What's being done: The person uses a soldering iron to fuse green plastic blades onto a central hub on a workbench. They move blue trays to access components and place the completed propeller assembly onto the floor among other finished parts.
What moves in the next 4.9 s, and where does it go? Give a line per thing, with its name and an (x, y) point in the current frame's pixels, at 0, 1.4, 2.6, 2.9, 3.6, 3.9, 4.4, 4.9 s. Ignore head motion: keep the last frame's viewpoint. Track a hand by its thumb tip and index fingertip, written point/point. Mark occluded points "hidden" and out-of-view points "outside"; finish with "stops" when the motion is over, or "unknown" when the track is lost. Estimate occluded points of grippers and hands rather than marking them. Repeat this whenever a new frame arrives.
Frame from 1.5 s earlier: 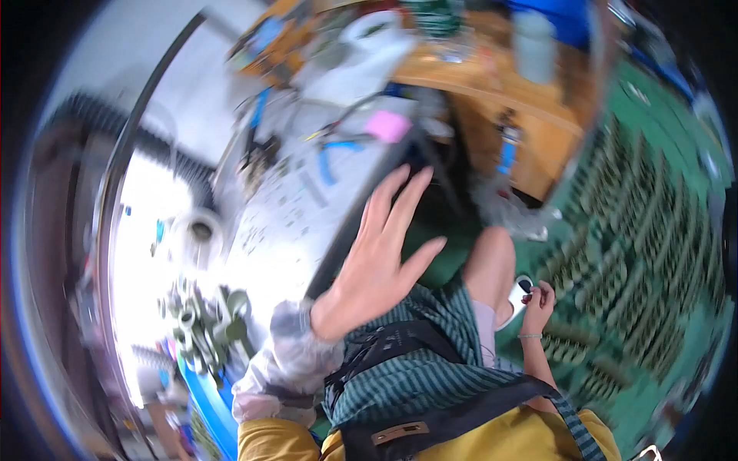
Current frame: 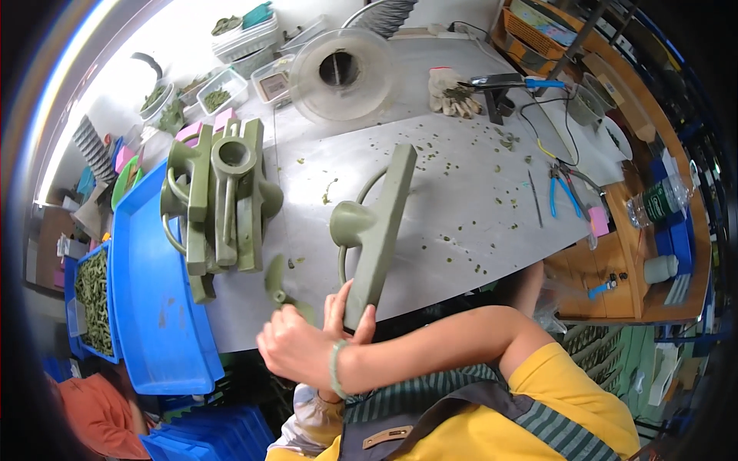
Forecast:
long green bar with central hub: (381, 230) (442, 177) (457, 177) stops
green two-blade propeller: (280, 294) (279, 278) (370, 115) stops
blue-handled soldering iron: (530, 83) (530, 83) (548, 115) (523, 127) (480, 124) stops
left hand: (369, 311)/(349, 282) (266, 301)/(261, 293) (347, 114)/(340, 108) (341, 111)/(338, 109) stops
right hand: (290, 343)/(290, 332) (451, 207)/(467, 171) (587, 120)/(574, 118) (566, 131)/(550, 129) (522, 122)/(507, 124) stops

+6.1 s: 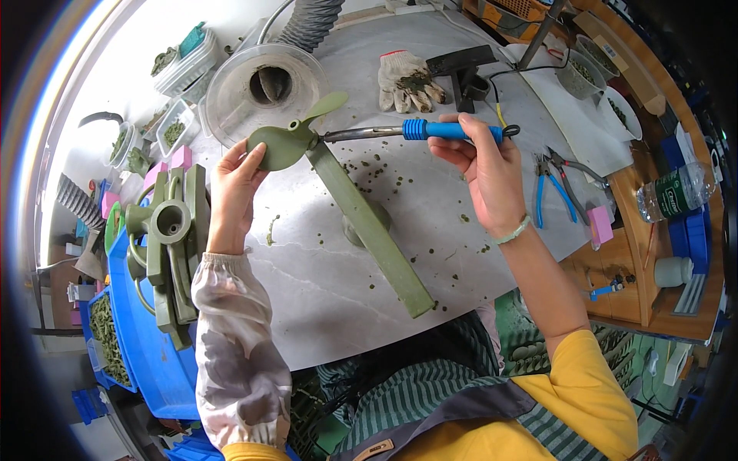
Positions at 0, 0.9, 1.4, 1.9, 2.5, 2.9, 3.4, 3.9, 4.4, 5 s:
blue-handled soldering iron: (412, 129) (413, 134) (412, 126) (413, 134) (418, 123) (457, 120) (511, 61) (502, 56) stops
empty blue tray: (153, 346) (153, 346) (153, 346) (153, 346) (153, 346) (153, 346) (153, 346) (153, 346) (150, 329) (150, 412)
left hand: (260, 146)/(263, 137) (260, 145)/(263, 136) (260, 145)/(264, 136) (260, 144)/(264, 136) (261, 144)/(265, 136) (261, 145)/(264, 137) (222, 164)/(220, 155) (168, 400)/(149, 401) (193, 394)/(190, 388) outside
right hand: (471, 118)/(449, 122) (470, 119)/(449, 122) (470, 113)/(448, 117) (472, 118)/(451, 121) (477, 110)/(457, 115) (517, 108)/(495, 111) (556, 59)/(545, 64) (529, 48)/(520, 51) (596, 92)/(576, 95) (170, 430)/(142, 371)

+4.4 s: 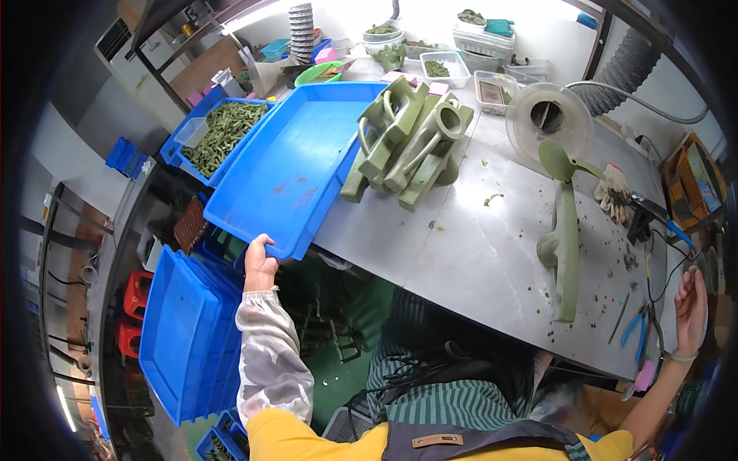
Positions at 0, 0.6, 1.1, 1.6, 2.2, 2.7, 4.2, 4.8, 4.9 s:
empty blue tray: (291, 161) (219, 209) (156, 300) (154, 320) (163, 335) stops
left hand: (273, 237)/(273, 231) (207, 324)/(203, 320) (121, 415)/(124, 398) (173, 420)/(191, 428) (171, 419)/(183, 415) (191, 436)/(200, 435) outside outside outside
right hand: (698, 275)/(689, 270) (449, 220)/(452, 166) (244, 177)/(255, 175) (185, 269)/(196, 267) (185, 262)/(199, 259) (181, 271)/(198, 250) (245, 430)/(254, 422) (261, 441)/(270, 436) (260, 452)/(268, 445)

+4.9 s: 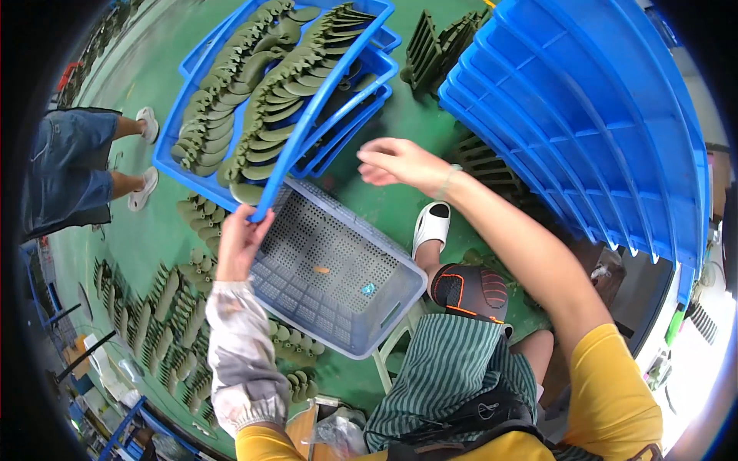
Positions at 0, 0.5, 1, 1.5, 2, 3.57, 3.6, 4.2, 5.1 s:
blue tray of green propellers: (271, 98) (286, 127) (321, 267) hidden (629, 452) (653, 337) (651, 339) (653, 342) (652, 375)
left hand: (250, 209)/(254, 211) (245, 220)/(252, 218) (229, 341)/(230, 333) outside outside/(601, 446) (650, 261)/(644, 255) (649, 262)/(645, 256) (647, 264)/(643, 259) (678, 288)/(689, 272)
right hand: (360, 155)/(362, 156) (334, 166)/(336, 155) (355, 272)/(351, 223) outside/(492, 403) (595, 460)/(592, 452) outside outside outside outside

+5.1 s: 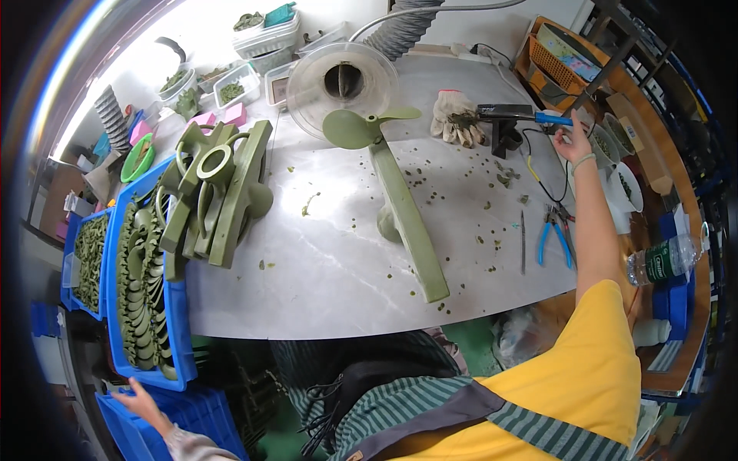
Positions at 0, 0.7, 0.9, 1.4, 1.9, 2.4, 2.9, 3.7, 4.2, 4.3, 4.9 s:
long green bar with central hub: (406, 219) (403, 212) (385, 219) (360, 250) stops
green two-blade propeller: (367, 124) (368, 122) (355, 130) (319, 146) stops
blue-handled soldering iron: (536, 118) (542, 119) (542, 121) (540, 127) (544, 131) (545, 136) (533, 136) (533, 145) (530, 166) (533, 173) (530, 216)
green two-blade propeller: hidden hidden hidden hidden hidden (126, 223) (256, 312) (280, 275) (314, 206) (322, 182) (320, 169)
green two-blade propeller: hidden hidden hidden hidden hidden hidden (254, 301) (247, 268) stops
left hand: (131, 366)/(120, 372) (437, 282)/(435, 245) (415, 294)/(416, 256) (369, 331)/(321, 268) (142, 273)/(127, 260) (123, 249)/(117, 247) (230, 335)/(234, 317) (253, 297)/(249, 284) (271, 214)/(270, 194) (284, 193)/(283, 178) (290, 169)/(293, 163)
right hand: (579, 117)/(570, 133) (572, 118)/(565, 119) (574, 125)/(565, 123) (576, 134)/(566, 130) (576, 140)/(566, 136) (576, 144)/(568, 142) (565, 145)/(555, 142) (566, 157)/(554, 154) (570, 178)/(556, 174) (574, 186)/(560, 180) (583, 221)/(562, 216)

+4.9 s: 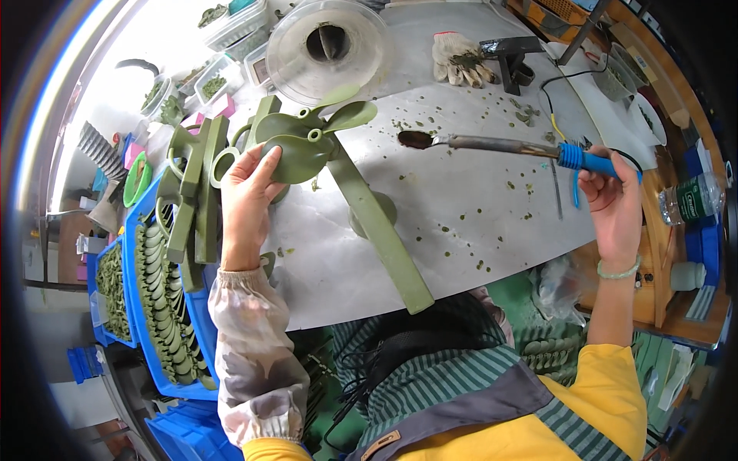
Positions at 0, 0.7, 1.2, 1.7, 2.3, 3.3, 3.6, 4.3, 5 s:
blue-handled soldering iron: (559, 154) (486, 161) (451, 154) (448, 155) hidden (446, 158) (447, 154) stops
right hand: (619, 157)/(595, 151) (555, 156)/(528, 153) (514, 149)/(488, 147) (510, 153)/(484, 152) unknown

